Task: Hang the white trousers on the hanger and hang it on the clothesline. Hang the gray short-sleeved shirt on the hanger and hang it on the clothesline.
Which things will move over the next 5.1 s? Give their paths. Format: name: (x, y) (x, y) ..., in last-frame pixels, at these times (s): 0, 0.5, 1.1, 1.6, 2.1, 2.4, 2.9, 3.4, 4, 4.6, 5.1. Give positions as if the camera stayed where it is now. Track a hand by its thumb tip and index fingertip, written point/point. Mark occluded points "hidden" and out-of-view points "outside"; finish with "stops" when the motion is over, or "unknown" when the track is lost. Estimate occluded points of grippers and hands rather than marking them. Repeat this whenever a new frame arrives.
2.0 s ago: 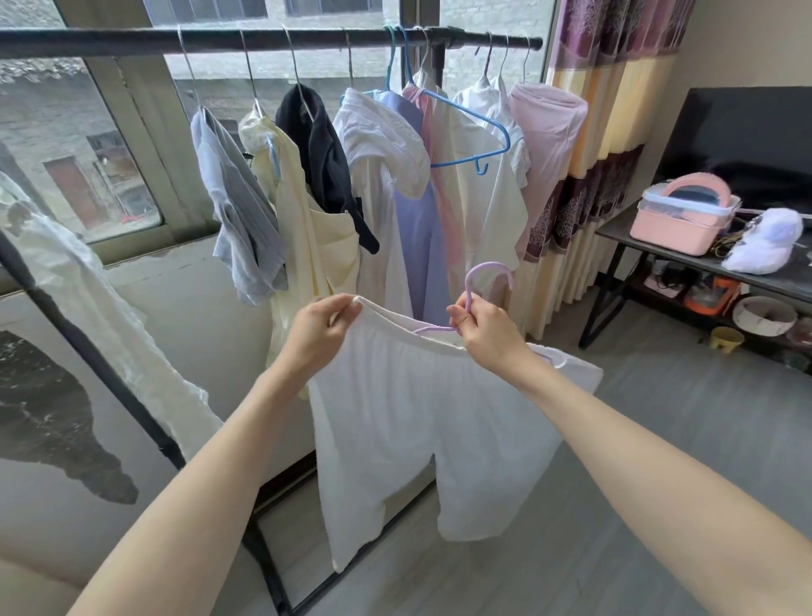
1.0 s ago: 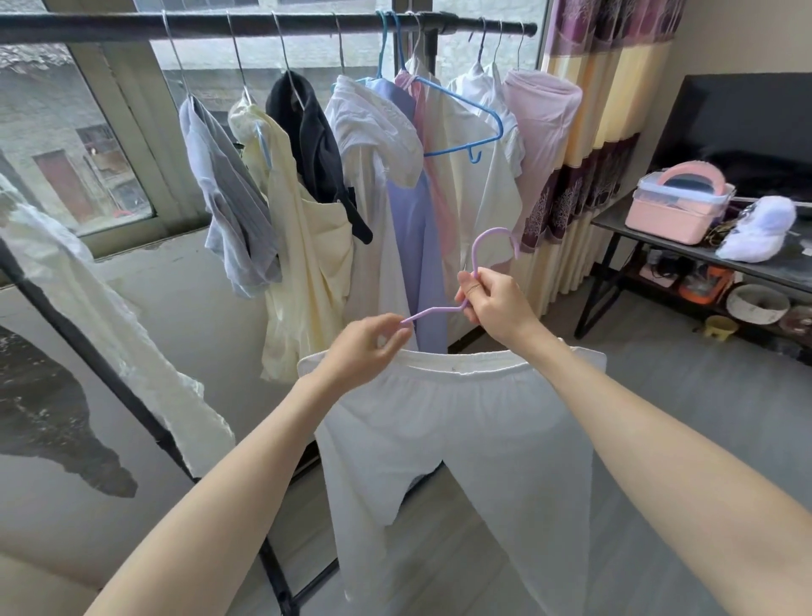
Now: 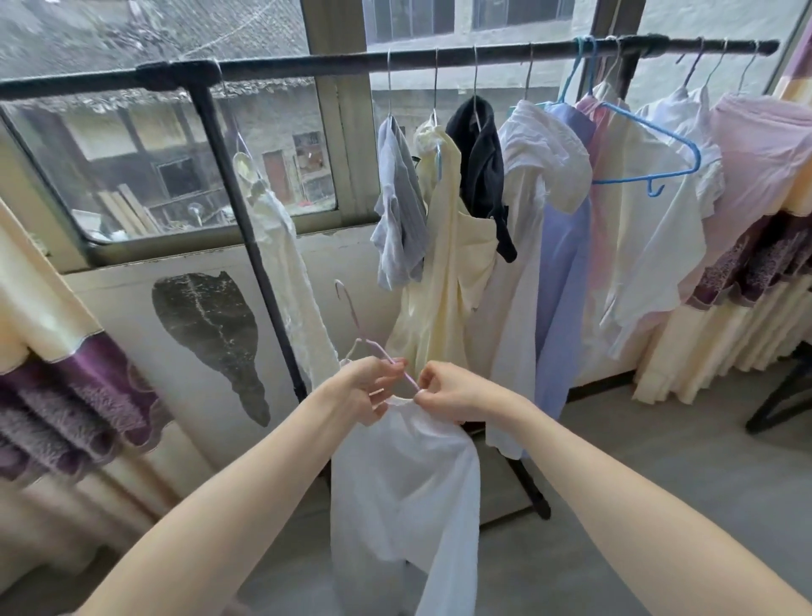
white trousers: (406, 495) (373, 395) (325, 272) (313, 294) (305, 278) (332, 277) stops
purple hanger: (365, 345) (342, 225) (290, 97) (297, 141) stops
gray short-sleeved shirt: (400, 210) (400, 210) (400, 210) (400, 210) (379, 197) (377, 184) (450, 337) (493, 398) (577, 420) (569, 405) (538, 388)
white wire hanger: (391, 112) (391, 112) (391, 112) (391, 112) (399, 104) (388, 86) (460, 273) (559, 329) (615, 330) (608, 361) (595, 347)
left hand: (406, 372)/(409, 362) (321, 237)/(324, 231) (273, 197)/(266, 173) (281, 168)/(280, 146) (333, 190)/(337, 186) (351, 168)/(355, 158) (423, 283)/(424, 278) (497, 348)/(479, 356) (560, 410)/(565, 376) (508, 308)/(501, 319) (508, 327)/(506, 338)
right hand: (415, 394)/(420, 395) (396, 275)/(394, 282) (311, 135)/(313, 148) (333, 147)/(335, 169) (397, 151)/(401, 158) (402, 152)/(401, 164) (496, 302)/(525, 314) (552, 327)/(542, 337) (604, 313)/(587, 300) (602, 352)/(606, 368) (595, 330)/(584, 347)

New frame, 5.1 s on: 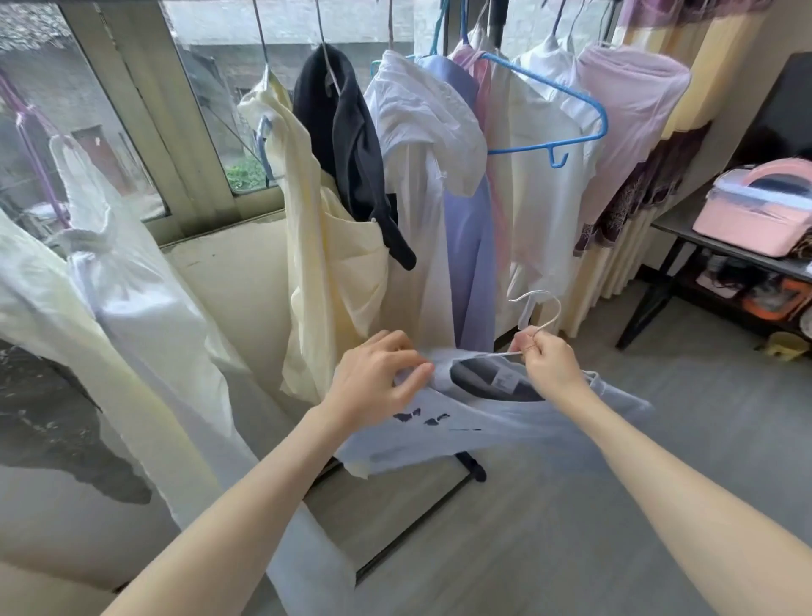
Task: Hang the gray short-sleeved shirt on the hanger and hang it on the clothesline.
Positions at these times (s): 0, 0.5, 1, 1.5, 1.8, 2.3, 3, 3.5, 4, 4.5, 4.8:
gray short-sleeved shirt: (476, 419) (449, 406) (433, 415) (466, 408) (439, 396) (458, 436) (482, 443) (471, 447) (450, 447) (442, 443) (428, 427)
white wire hanger: (523, 349) (562, 362) (560, 363) (516, 356) (544, 323) (529, 336) (535, 342) (505, 346) (451, 324) (418, 333) (400, 323)
left hand: (430, 360)/(428, 368) (377, 362)/(374, 381) (321, 344)/(336, 362) (317, 303)/(329, 314) (318, 311)/(318, 328) (333, 335)/(330, 332) (383, 370)/(375, 379) (440, 375)/(437, 356) (398, 339)/(401, 354) (411, 334)/(411, 349) (390, 324)/(398, 336)
right hand: (521, 332)/(513, 353) (563, 342)/(549, 363) (562, 349)/(546, 366) (507, 347)/(504, 358) (547, 313)/(530, 323) (526, 315)/(516, 339) (535, 324)/(526, 346) (496, 324)/(493, 342) (543, 354)/(536, 356) (554, 328)/(545, 338) (569, 370)/(557, 343)

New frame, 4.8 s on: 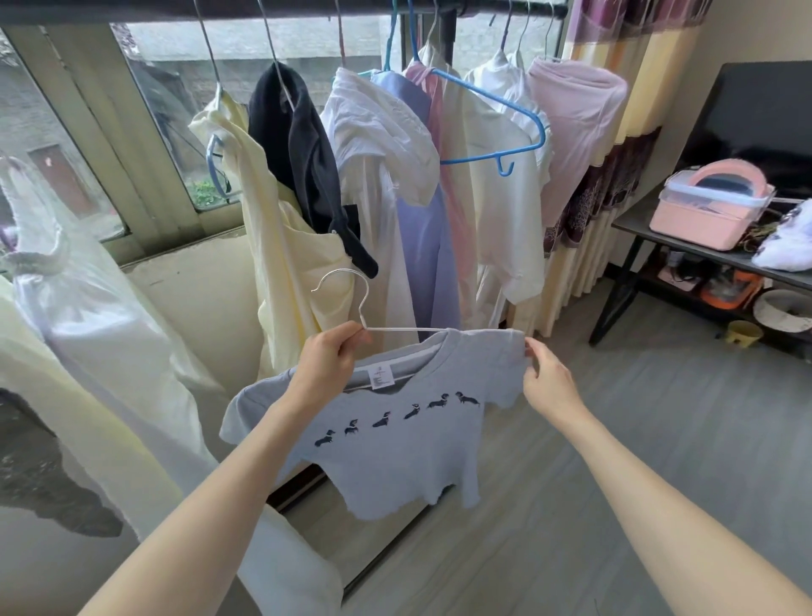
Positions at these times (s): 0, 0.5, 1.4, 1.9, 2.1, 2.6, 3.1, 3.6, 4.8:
gray short-sleeved shirt: (400, 432) (379, 439) (382, 427) (384, 442) (386, 446) (376, 441) (381, 447) (378, 459) (316, 412)
white wire hanger: (365, 330) (357, 344) (345, 341) (336, 346) (342, 348) (354, 351) (341, 352) (352, 356) (236, 279)
left hand: (356, 332)/(364, 343) (344, 346)/(349, 360) (335, 345)/(344, 355) (328, 350)/(336, 362) (334, 353)/(343, 364) (345, 353)/(354, 365) (334, 354)/(343, 369) (348, 354)/(354, 361) (181, 260)/(158, 246)
right hand: (532, 367)/(520, 342) (511, 370)/(511, 376) (521, 349)/(501, 338) (518, 333)/(509, 335) (521, 334)/(512, 335) (492, 353)/(484, 359) (492, 348)/(486, 354) (478, 363)/(465, 336) (257, 280)/(255, 301)

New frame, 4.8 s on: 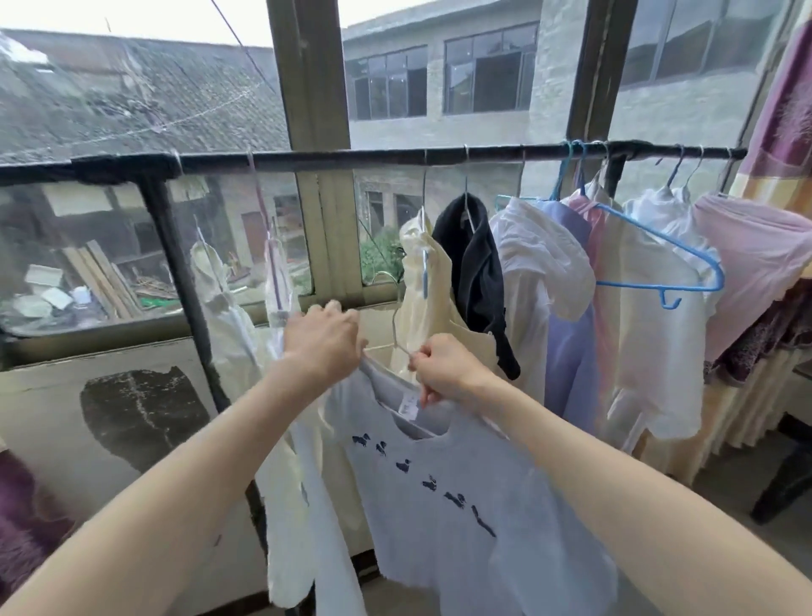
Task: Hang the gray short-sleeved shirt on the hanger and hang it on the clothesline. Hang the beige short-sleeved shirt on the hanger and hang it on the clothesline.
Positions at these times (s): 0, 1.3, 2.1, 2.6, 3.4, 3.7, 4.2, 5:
gray short-sleeved shirt: (450, 495) (408, 374) stops
white wire hanger: (400, 353) (318, 223) stops
beige shirt with black bows: (429, 305) (443, 336) (451, 432) outside outside outside outside (602, 588)
light blue hanger with metal hook: (424, 235) (412, 215) (488, 306) (630, 486) (690, 481) (705, 490) (703, 538) (691, 524)
left hand: (367, 331)/(352, 315) (369, 272)/(371, 261) (441, 332)/(436, 289) (556, 491)/(542, 498) (627, 550)/(621, 506) (639, 559)/(634, 560) (597, 528)/(559, 512) (539, 465)/(537, 460)
right hand: (419, 359)/(413, 375) (416, 227)/(435, 216) (498, 313)/(524, 346) (626, 467)/(644, 494) (678, 491)/(667, 501) (707, 493)/(698, 504) (694, 505)/(699, 515) (688, 495)/(682, 502)

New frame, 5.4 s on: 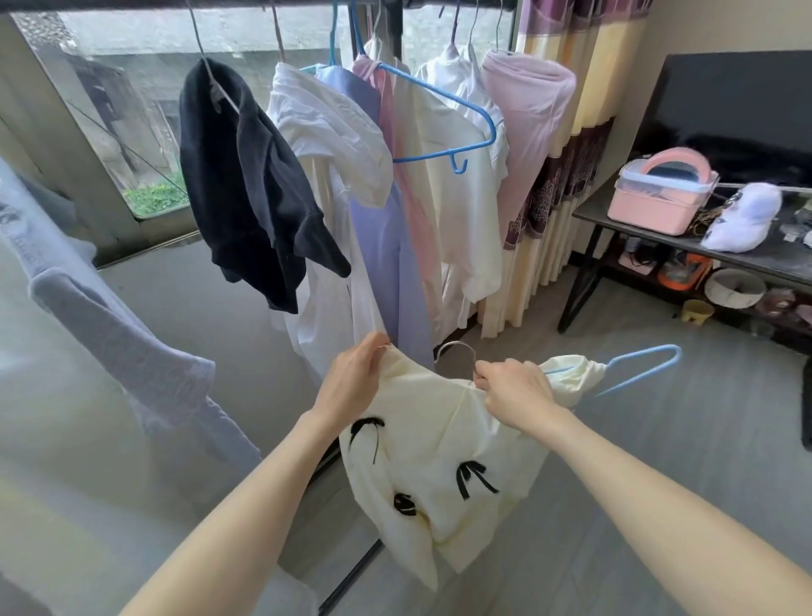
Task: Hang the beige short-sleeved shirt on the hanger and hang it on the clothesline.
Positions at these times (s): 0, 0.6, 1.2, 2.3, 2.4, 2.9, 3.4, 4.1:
beige shirt with black bows: (444, 457) (430, 470) (437, 485) (440, 477) (436, 477) (435, 488) (445, 488) (437, 486)
light blue hanger with metal hook: (482, 384) (487, 397) (472, 364) (418, 366) (413, 366) (420, 366) (457, 362) (469, 358)
left hand: (373, 348)/(384, 347) (391, 347)/(393, 353) (401, 401)/(404, 380) (358, 381)/(369, 391) (354, 383)/(363, 395) (357, 378)/(365, 390) (347, 375)/(345, 367) (331, 385)/(334, 392)
right hand: (491, 380)/(481, 383) (481, 384)/(477, 396) (476, 350)/(468, 359) (523, 365)/(523, 384) (529, 362)/(522, 374) (521, 370)/(533, 341) (455, 338)/(449, 351) (471, 338)/(463, 354)

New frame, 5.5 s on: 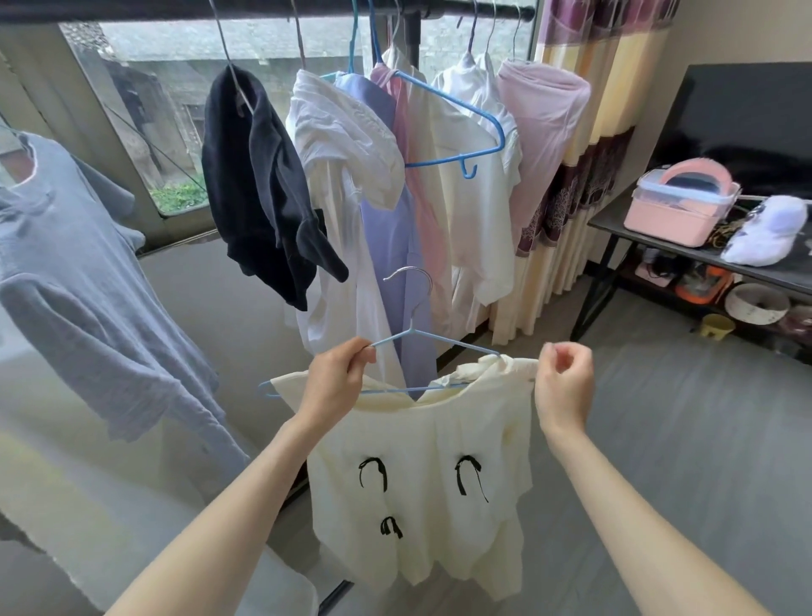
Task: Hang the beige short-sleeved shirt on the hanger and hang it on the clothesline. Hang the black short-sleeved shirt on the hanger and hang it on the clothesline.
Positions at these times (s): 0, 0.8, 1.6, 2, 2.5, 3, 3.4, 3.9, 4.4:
beige shirt with black bows: (425, 470) (416, 468) (387, 479) (307, 362) (211, 307) (222, 320) stops
light blue hanger with metal hook: (411, 343) (382, 348) (367, 342) (207, 203) (140, 136) (142, 142) (132, 133) stops
black short-sleeved shirt: (264, 188) (264, 188) (264, 188) (264, 188) (264, 188) (264, 188) (258, 193) (297, 210) (428, 372)
thin metal hanger: (237, 86) (237, 86) (237, 86) (237, 86) (237, 86) (237, 86) (236, 90) (267, 105) (417, 299)
left hand: (364, 348)/(369, 362) (329, 366)/(343, 371) (326, 329)/(332, 332) (137, 210)/(121, 175) (76, 204)/(65, 181) (90, 202)/(79, 183) (186, 159)/(162, 126) (190, 165)/(167, 143) (396, 370)/(374, 345)
right hand: (547, 346)/(547, 348) (514, 349)/(524, 356) (380, 347)/(394, 364) (195, 201)/(218, 227) (118, 104)/(125, 129) (134, 121)/(132, 148) (247, 103)/(270, 99) (271, 118)/(281, 124) (413, 309)/(419, 326)

